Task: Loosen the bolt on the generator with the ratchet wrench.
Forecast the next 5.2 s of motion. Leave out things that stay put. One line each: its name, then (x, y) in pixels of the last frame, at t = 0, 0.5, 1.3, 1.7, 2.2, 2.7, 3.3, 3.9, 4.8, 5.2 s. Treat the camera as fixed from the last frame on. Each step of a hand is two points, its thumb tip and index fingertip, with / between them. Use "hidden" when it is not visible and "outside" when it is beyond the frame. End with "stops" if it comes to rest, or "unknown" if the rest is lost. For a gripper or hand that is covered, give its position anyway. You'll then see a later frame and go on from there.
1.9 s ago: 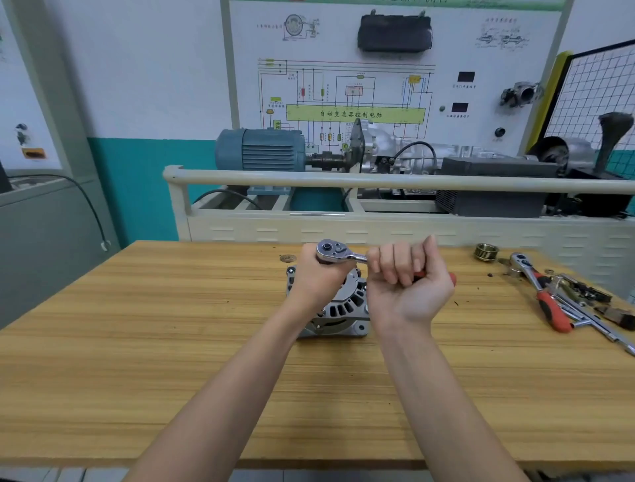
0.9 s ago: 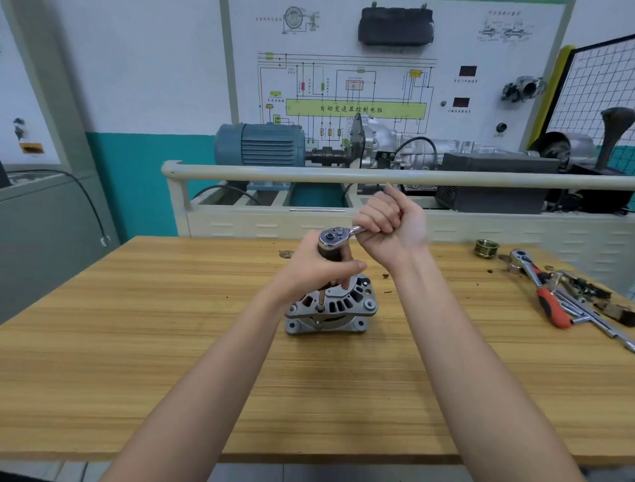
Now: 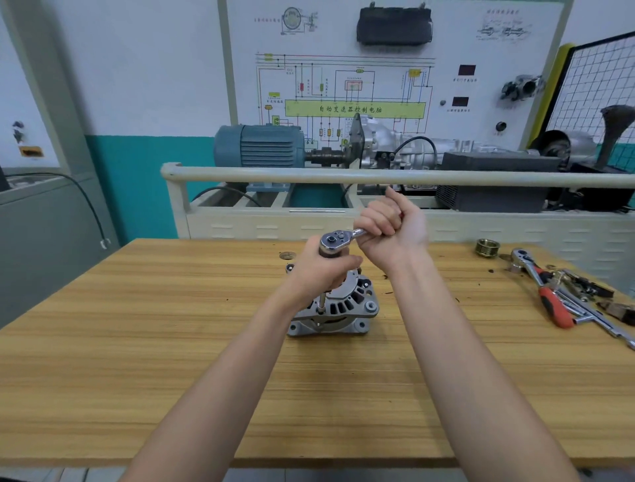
ratchet wrench with red handle and socket: (356, 234) (357, 237) (356, 233) (364, 254) (362, 244) (356, 235) (360, 242) (364, 255) (359, 236) (363, 258)
left hand: (361, 262)/(337, 267) (364, 271)/(343, 280) (365, 268)/(342, 276) (356, 261)/(337, 269) (356, 262)/(337, 267) (367, 274)/(337, 284) (358, 268)/(341, 277) (356, 265)/(339, 270) (364, 270)/(346, 281) (353, 261)/(339, 273)
right hand: (382, 192)/(401, 214) (383, 191)/(402, 217) (378, 189)/(400, 212) (418, 222)/(424, 257) (404, 206)/(417, 234) (374, 186)/(396, 209) (394, 197)/(412, 226) (423, 227)/(426, 262) (388, 192)/(406, 218) (422, 237)/(423, 271)

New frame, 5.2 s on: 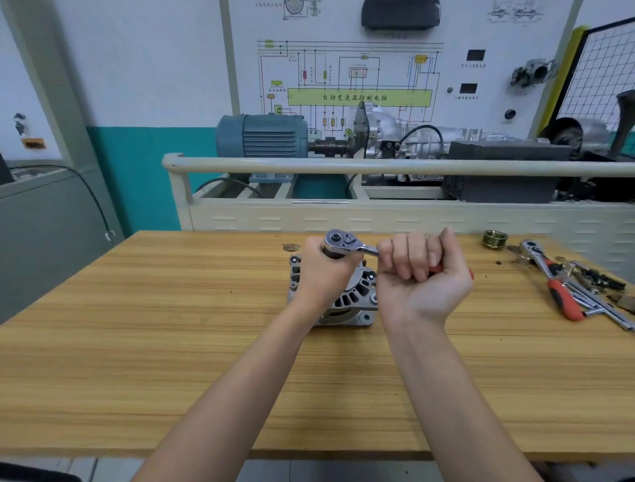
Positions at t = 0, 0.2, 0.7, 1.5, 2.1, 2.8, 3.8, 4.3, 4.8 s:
ratchet wrench with red handle and socket: (369, 249) (369, 239) (374, 248) (371, 250) (370, 247) (372, 249) (369, 234) (372, 250) (365, 238)
left hand: (359, 253)/(344, 265) (363, 260)/(346, 269) (358, 256)/(345, 264) (360, 259)/(346, 267) (356, 256)/(341, 261) (354, 257)/(342, 262) (368, 272)/(350, 281) (358, 259)/(344, 265) (357, 258)/(339, 265)
right hand: (431, 227)/(432, 263) (418, 202)/(431, 234) (433, 222)/(438, 257) (432, 222)/(436, 259) (428, 221)/(433, 254) (430, 223)/(436, 257) (402, 189)/(423, 216) (435, 225)/(440, 261) (413, 201)/(424, 231)

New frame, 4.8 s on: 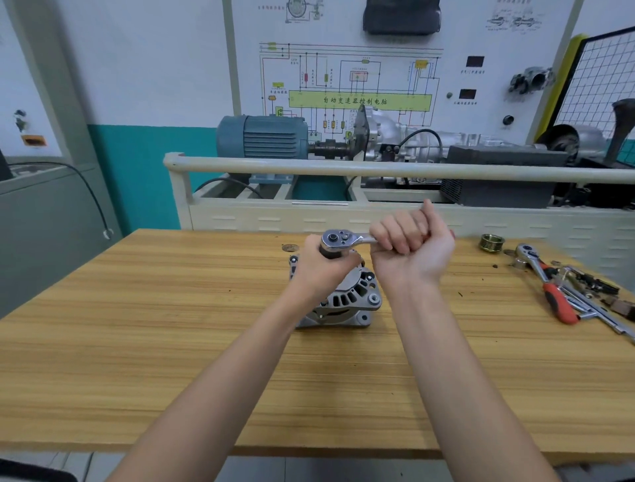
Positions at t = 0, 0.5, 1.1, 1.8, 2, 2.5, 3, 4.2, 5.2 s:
ratchet wrench with red handle and socket: (364, 238) (366, 229) (366, 234) (364, 236) (369, 236) (368, 235) (374, 250) (370, 254) (366, 231)
left hand: (356, 259)/(338, 265) (369, 270)/(343, 277) (366, 273)/(341, 283) (366, 275)/(342, 286) (361, 266)/(344, 274) (369, 275)/(343, 285) (364, 266)/(348, 273) (359, 264)/(344, 271) (374, 271)/(346, 277)
right hand: (412, 203)/(423, 232) (388, 181)/(409, 205) (395, 186)/(416, 213) (394, 185)/(412, 213) (402, 189)/(419, 218) (394, 185)/(415, 211) (428, 215)/(436, 246) (429, 225)/(433, 261) (392, 182)/(412, 207)

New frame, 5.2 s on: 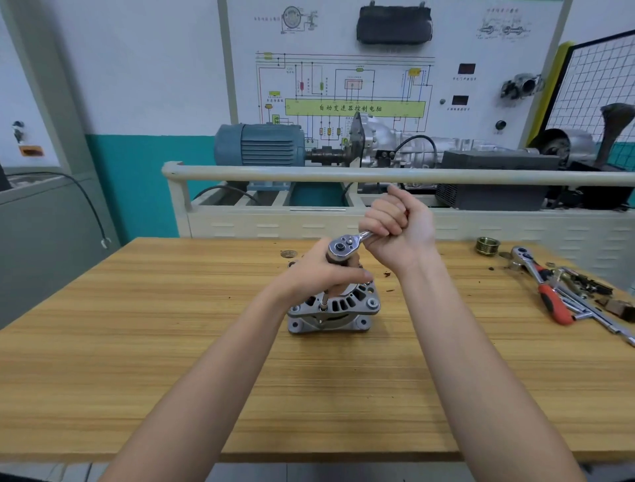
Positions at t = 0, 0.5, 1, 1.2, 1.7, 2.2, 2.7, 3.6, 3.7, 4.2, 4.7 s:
left hand: (371, 276)/(344, 282) (365, 275)/(348, 280) (353, 258)/(338, 260) (371, 276)/(349, 285) (351, 260)/(337, 263) (358, 260)/(341, 264) (371, 275)/(342, 279) (349, 253)/(337, 257) (349, 256)/(337, 259) (351, 258)/(340, 261) (369, 272)/(342, 275)
right hand: (387, 189)/(407, 213) (403, 202)/(418, 232) (421, 222)/(424, 256) (395, 193)/(413, 219) (418, 218)/(421, 253) (409, 206)/(420, 233) (385, 190)/(406, 213) (414, 213)/(421, 242) (420, 219)/(423, 251) (409, 206)/(421, 233) (385, 188)/(407, 210)

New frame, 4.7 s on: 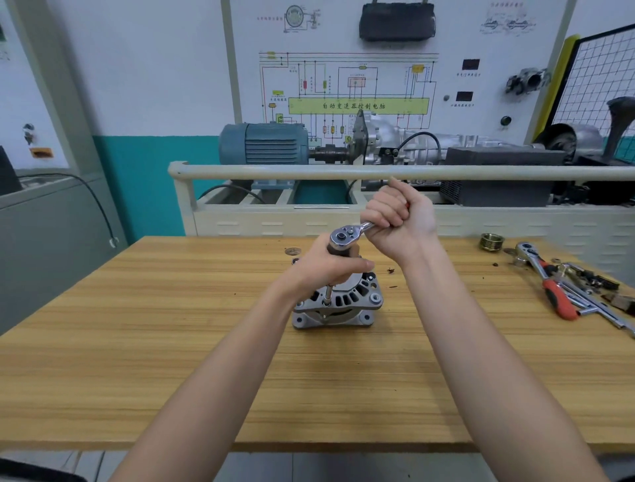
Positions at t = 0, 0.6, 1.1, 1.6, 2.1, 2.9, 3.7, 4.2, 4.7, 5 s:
ratchet wrench with red handle and socket: (365, 227) (366, 228) (369, 239) (370, 242) (364, 231) (367, 238) (367, 242) (364, 234) (365, 225) (371, 241)
left hand: (371, 266)/(344, 269) (371, 269)/(347, 273) (361, 259)/(348, 264) (355, 251)/(344, 258) (367, 262)/(342, 268) (356, 256)/(343, 262) (355, 253)/(342, 258) (354, 256)/(339, 260) (371, 267)/(346, 270) (356, 253)/(342, 257)
right hand: (386, 183)/(408, 205) (386, 183)/(408, 205) (427, 197)/(426, 232) (423, 215)/(427, 243) (394, 188)/(410, 209) (409, 203)/(421, 227) (417, 216)/(426, 242) (403, 198)/(414, 222) (384, 182)/(402, 202) (421, 212)/(428, 238)

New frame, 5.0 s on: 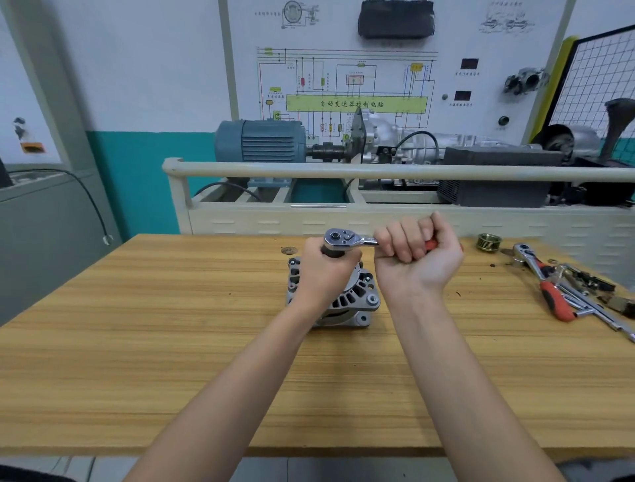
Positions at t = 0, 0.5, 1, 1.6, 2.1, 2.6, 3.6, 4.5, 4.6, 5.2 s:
ratchet wrench with red handle and socket: (368, 241) (364, 231) (363, 227) (368, 235) (368, 239) (371, 238) (363, 228) (366, 229) (367, 236) (363, 232)
left hand: (353, 253)/(339, 257) (359, 260)/(344, 268) (371, 272)/(343, 277) (367, 271)/(348, 275) (356, 252)/(342, 254) (358, 259)/(344, 261) (364, 264)/(346, 272) (357, 256)/(343, 263) (352, 249)/(345, 257) (356, 250)/(338, 257)
right hand: (420, 212)/(427, 239) (396, 190)/(412, 212) (384, 181)/(403, 202) (402, 195)/(418, 217) (423, 215)/(425, 242) (415, 208)/(425, 233) (395, 189)/(412, 209) (400, 194)/(415, 214) (416, 208)/(423, 232) (404, 195)/(415, 218)

